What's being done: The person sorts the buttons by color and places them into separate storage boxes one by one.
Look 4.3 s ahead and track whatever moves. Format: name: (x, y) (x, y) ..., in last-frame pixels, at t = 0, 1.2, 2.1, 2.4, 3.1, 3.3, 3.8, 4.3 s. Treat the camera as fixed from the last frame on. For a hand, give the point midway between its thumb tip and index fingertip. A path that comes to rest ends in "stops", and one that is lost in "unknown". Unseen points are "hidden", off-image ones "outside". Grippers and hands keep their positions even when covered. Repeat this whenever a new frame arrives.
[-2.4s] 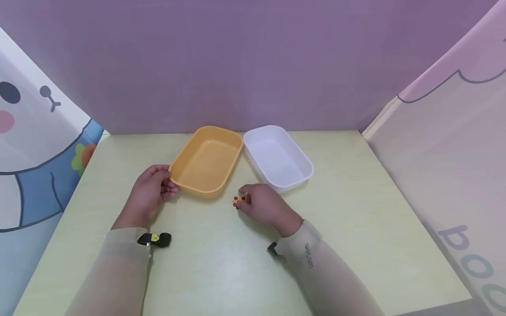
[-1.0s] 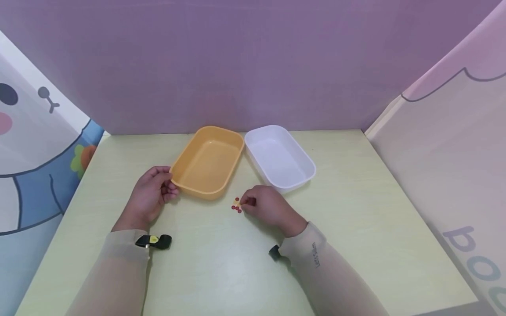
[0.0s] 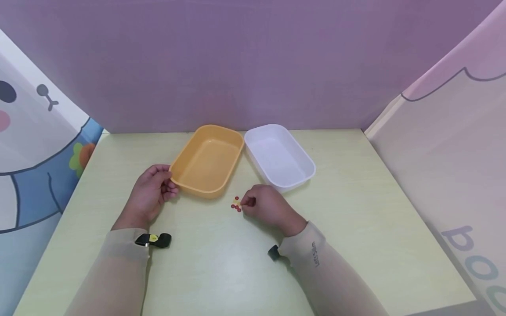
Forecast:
small yellow button: hidden (243, 209) (243, 209) (244, 210) (244, 206) (243, 201) (238, 177) (231, 156)
right hand: (242, 208) (242, 209) (244, 211) (247, 211) (245, 203) (244, 199) (240, 175) (232, 155)

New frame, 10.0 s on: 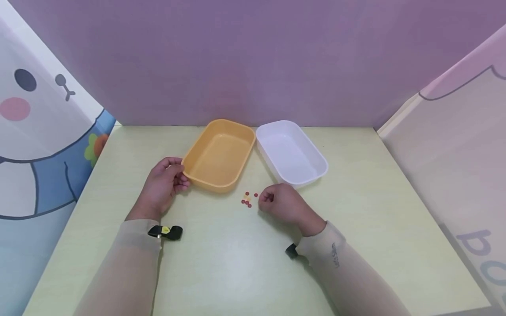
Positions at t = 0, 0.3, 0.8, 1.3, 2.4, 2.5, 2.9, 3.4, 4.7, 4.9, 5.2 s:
small yellow button: (259, 205) (259, 206) (259, 206) (259, 205) (258, 205) (257, 205) (256, 204) (254, 198) (252, 161) (249, 155) (243, 151)
right hand: (260, 206) (260, 206) (261, 205) (262, 205) (261, 204) (260, 204) (259, 203) (256, 196) (254, 159) (250, 153) (243, 150)

